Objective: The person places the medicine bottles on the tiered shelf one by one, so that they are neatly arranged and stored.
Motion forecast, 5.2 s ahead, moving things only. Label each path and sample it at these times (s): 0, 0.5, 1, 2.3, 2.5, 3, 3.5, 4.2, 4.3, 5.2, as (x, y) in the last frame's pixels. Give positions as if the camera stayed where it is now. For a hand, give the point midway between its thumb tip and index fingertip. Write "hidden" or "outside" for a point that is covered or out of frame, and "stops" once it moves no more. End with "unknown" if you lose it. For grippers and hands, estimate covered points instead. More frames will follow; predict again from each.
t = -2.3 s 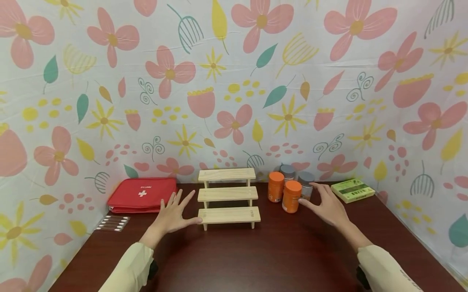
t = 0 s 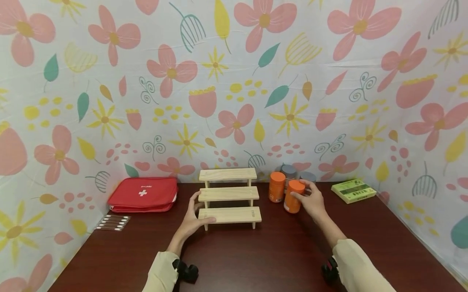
orange medicine bottle: (294, 196) (293, 192) (287, 183) (248, 162) (241, 162) (220, 160) (213, 161) stops
right hand: (304, 186) (304, 179) (298, 171) (257, 149) (250, 150) (228, 149) (221, 150) (220, 150) (220, 150) (229, 155)

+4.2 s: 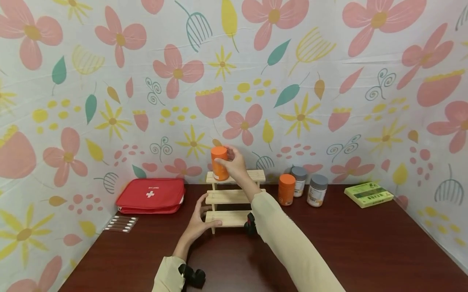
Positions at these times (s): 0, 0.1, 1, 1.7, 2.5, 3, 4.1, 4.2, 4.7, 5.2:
right hand: (227, 152) (228, 152) (237, 157) (253, 164) (271, 170) (281, 175) (310, 172) (315, 172) (333, 173) (337, 178)

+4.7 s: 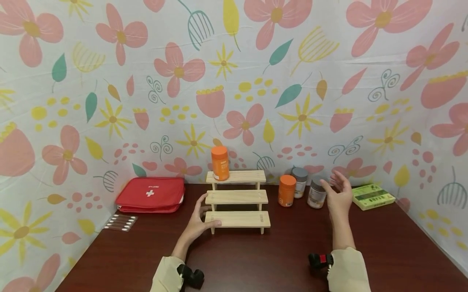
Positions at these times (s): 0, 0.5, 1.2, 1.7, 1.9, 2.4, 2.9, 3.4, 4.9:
gray-capped medicine bottle: (317, 191) (317, 191) (318, 191) (318, 192) (318, 192) (320, 193) (321, 191) (324, 186) (305, 173)
right hand: (335, 175) (339, 180) (330, 182) (331, 182) (331, 183) (332, 183) (334, 180) (337, 176) (316, 162)

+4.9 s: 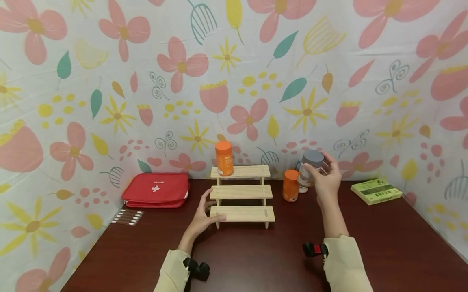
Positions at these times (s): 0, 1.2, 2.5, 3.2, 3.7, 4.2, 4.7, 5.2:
gray-capped medicine bottle: (310, 168) (253, 158) stops
right hand: (321, 157) (261, 145) (261, 147) (271, 149) (284, 154) (294, 161) (302, 164) (306, 166)

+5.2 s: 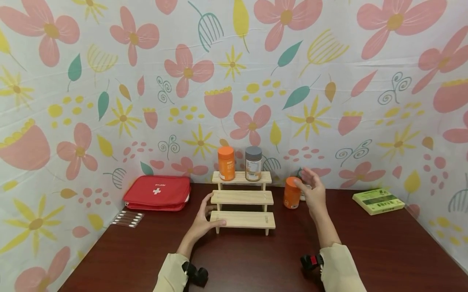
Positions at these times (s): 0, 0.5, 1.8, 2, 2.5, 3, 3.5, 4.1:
orange medicine bottle: (292, 193) (292, 193) (292, 191) (293, 191) (293, 190) (292, 190) (291, 187) (291, 183)
right hand: (307, 173) (308, 176) (303, 184) (302, 184) (303, 183) (303, 182) (302, 179) (302, 174)

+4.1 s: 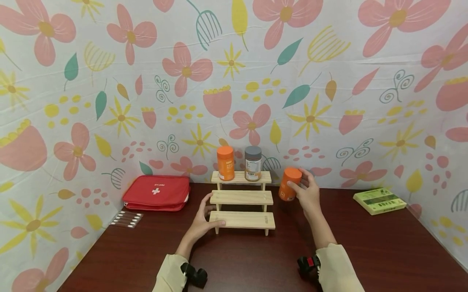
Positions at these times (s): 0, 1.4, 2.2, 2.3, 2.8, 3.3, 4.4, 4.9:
orange medicine bottle: (290, 185) (286, 176) (256, 178) (252, 178) (238, 183) (231, 184) (226, 184) (225, 184)
right hand: (302, 174) (299, 166) (267, 167) (263, 168) (248, 172) (241, 173) stops

